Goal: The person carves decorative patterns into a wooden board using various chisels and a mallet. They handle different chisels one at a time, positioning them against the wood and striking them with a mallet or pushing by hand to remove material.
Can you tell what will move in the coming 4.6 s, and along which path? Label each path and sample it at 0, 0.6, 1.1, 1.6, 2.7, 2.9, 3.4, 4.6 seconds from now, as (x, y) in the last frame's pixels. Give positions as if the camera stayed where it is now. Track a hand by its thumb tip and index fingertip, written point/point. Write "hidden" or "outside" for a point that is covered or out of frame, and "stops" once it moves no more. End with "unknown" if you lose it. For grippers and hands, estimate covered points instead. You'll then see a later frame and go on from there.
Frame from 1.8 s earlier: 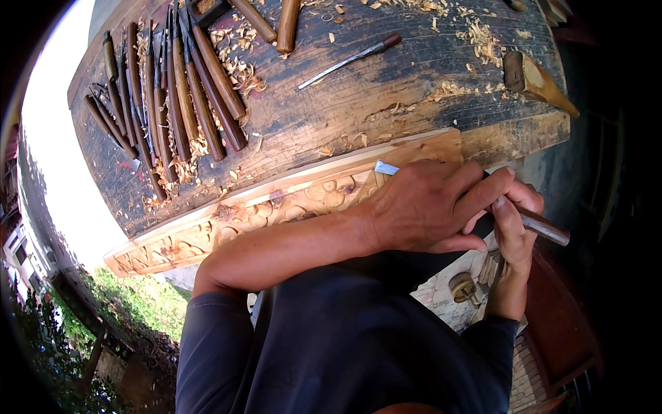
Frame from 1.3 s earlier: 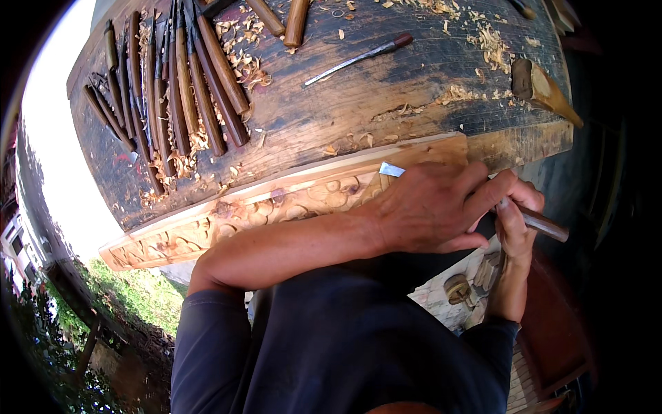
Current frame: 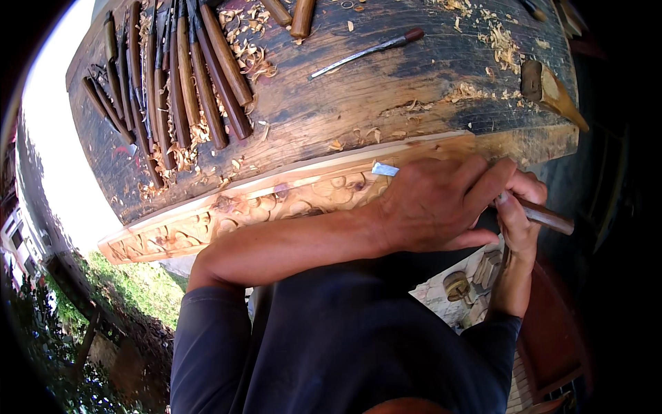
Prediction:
flat chisel with dark wooden handle: (479, 195) (484, 200) (483, 196) (476, 192) (462, 211) (476, 212) (479, 202) (480, 206)
left hand: (485, 240)/(509, 157) (481, 247)/(524, 181) (479, 249)/(523, 175) (485, 241)/(515, 163) (486, 257)/(516, 213) (481, 266)/(518, 212) (480, 262)/(521, 186) (479, 260)/(521, 195)
right hand: (498, 193)/(482, 185) (506, 204)/(496, 194) (499, 199)/(494, 192) (496, 189)/(487, 182) (475, 230)/(477, 216) (494, 225)/(491, 211) (497, 203)/(491, 195) (501, 206)/(491, 201)

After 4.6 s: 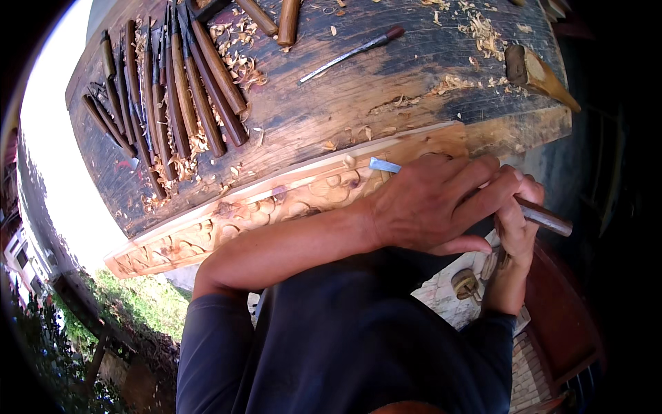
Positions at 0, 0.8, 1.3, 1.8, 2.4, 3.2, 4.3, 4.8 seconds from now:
flat chisel with dark wooden handle: (476, 194) (459, 230) (443, 256) (441, 247) (436, 246) (433, 245) (469, 213) (467, 212)
left hand: (480, 248)/(515, 176) (463, 280)/(502, 231) (431, 313)/(480, 248) (428, 306)/(467, 238) (429, 309)/(467, 235) (441, 294)/(454, 237) (464, 267)/(504, 193) (466, 260)/(498, 187)
right hand: (497, 192)/(486, 188) (469, 257)/(468, 232) (442, 268)/(449, 250) (442, 254)/(445, 234) (437, 257)/(439, 236) (433, 255)/(438, 237) (477, 215)/(471, 202) (473, 214)/(470, 202)

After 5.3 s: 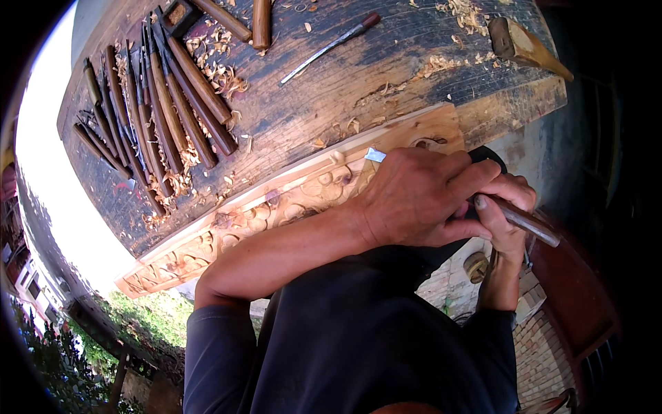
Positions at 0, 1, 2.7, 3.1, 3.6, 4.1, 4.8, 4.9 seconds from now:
flat chisel with dark wooden handle: (469, 194) (458, 212) (417, 241) (418, 245) (415, 244) (418, 239) (417, 249) (417, 249)
left hand: (473, 232)/(494, 168) (468, 267)/(483, 185) (390, 219)/(416, 211) (394, 222)/(416, 214) (392, 225)/(414, 214) stops
right hand: (472, 194)/(469, 187) (460, 206)/(453, 201) (426, 257)/(418, 224) (425, 257)/(421, 228) (425, 254)/(418, 228) (424, 250)/(419, 224) (421, 264)/(419, 236) (421, 262)/(418, 233)

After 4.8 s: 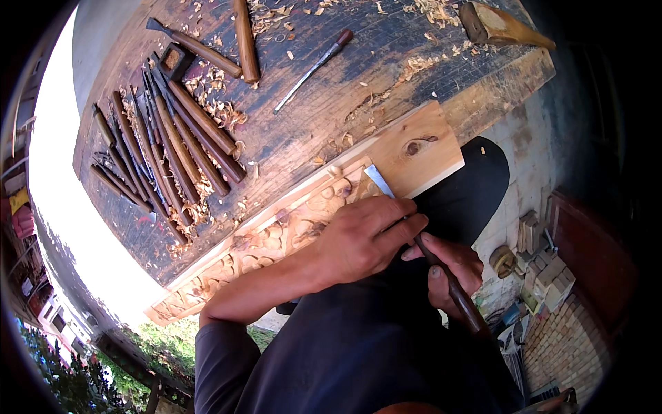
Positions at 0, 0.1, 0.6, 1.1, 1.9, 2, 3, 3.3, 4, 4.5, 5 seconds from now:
flat chisel with dark wooden handle: (427, 248) (427, 248) (425, 248) (421, 243) (474, 205) (473, 200) (473, 176) (470, 175) (474, 183) (470, 176) (467, 175)
left hand: (403, 233)/(423, 219) (404, 230)/(422, 216) (401, 228)/(420, 214) (402, 226)/(420, 212) (498, 250)/(505, 164) (493, 246)/(505, 159) (491, 223)/(496, 134) (493, 216)/(494, 134) (498, 232)/(505, 139) (495, 219)/(499, 134) (494, 217)/(494, 133)
right hand: (434, 263)/(426, 235) (434, 261)/(426, 233) (436, 261)/(426, 231) (430, 255)/(422, 228) (495, 208)/(477, 186) (497, 204)/(478, 182) (494, 171)/(475, 165) (492, 173)/(474, 165) (498, 182)/(481, 170) (494, 175)/(479, 167) (489, 171)/(471, 168)

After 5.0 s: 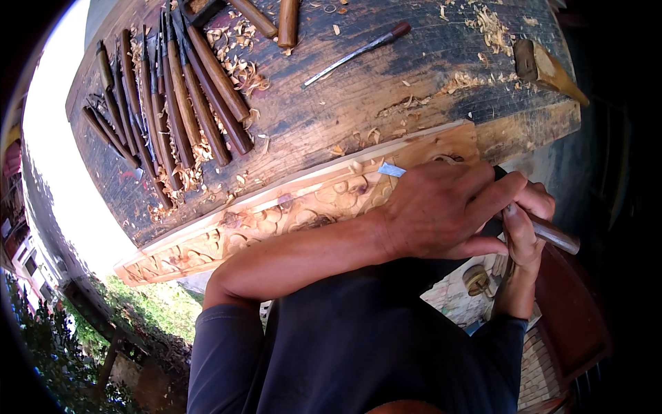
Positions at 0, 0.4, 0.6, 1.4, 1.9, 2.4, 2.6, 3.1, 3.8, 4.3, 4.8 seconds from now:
flat chisel with dark wooden handle: (484, 204) (483, 202) (481, 198) (481, 216) (480, 215) (482, 224) (482, 217) (485, 209) (485, 205) (493, 208) (470, 225)
left hand: (495, 248)/(523, 175) (498, 245)/(519, 169) (500, 250)/(515, 163) (493, 271)/(519, 185) (495, 249)/(510, 208) (451, 277)/(466, 240) (490, 268)/(515, 202) (495, 262)/(525, 186) (498, 255)/(522, 182) (493, 276)/(532, 194) (479, 281)/(509, 207)
right hand: (506, 207)/(488, 198) (505, 203)/(487, 196) (501, 199)/(484, 189) (502, 218)/(485, 205) (504, 222)/(495, 203) (504, 230)/(488, 207) (499, 223)/(486, 206) (501, 214)/(493, 201) (501, 205)/(490, 198) (512, 219)/(498, 205) (491, 231)/(476, 220)

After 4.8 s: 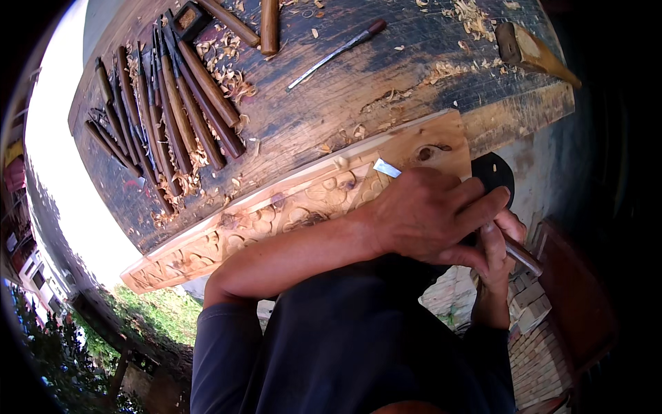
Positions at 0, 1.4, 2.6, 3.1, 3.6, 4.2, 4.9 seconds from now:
flat chisel with dark wooden handle: (463, 214) (454, 194) (457, 188) (459, 172) (453, 171) (445, 171) (444, 177)
left hand: (476, 272)/(501, 192) (485, 244)/(488, 173) (470, 244)/(489, 161) (474, 228)/(485, 136) (473, 217)/(481, 133) (472, 204)/(465, 128) (468, 209)/(472, 134)
right hand: (486, 220)/(470, 210) (477, 195)/(468, 182) (479, 189)/(468, 179) (478, 167)/(462, 164) (473, 165)/(458, 161) (461, 162)/(445, 165) (462, 174)/(451, 169)

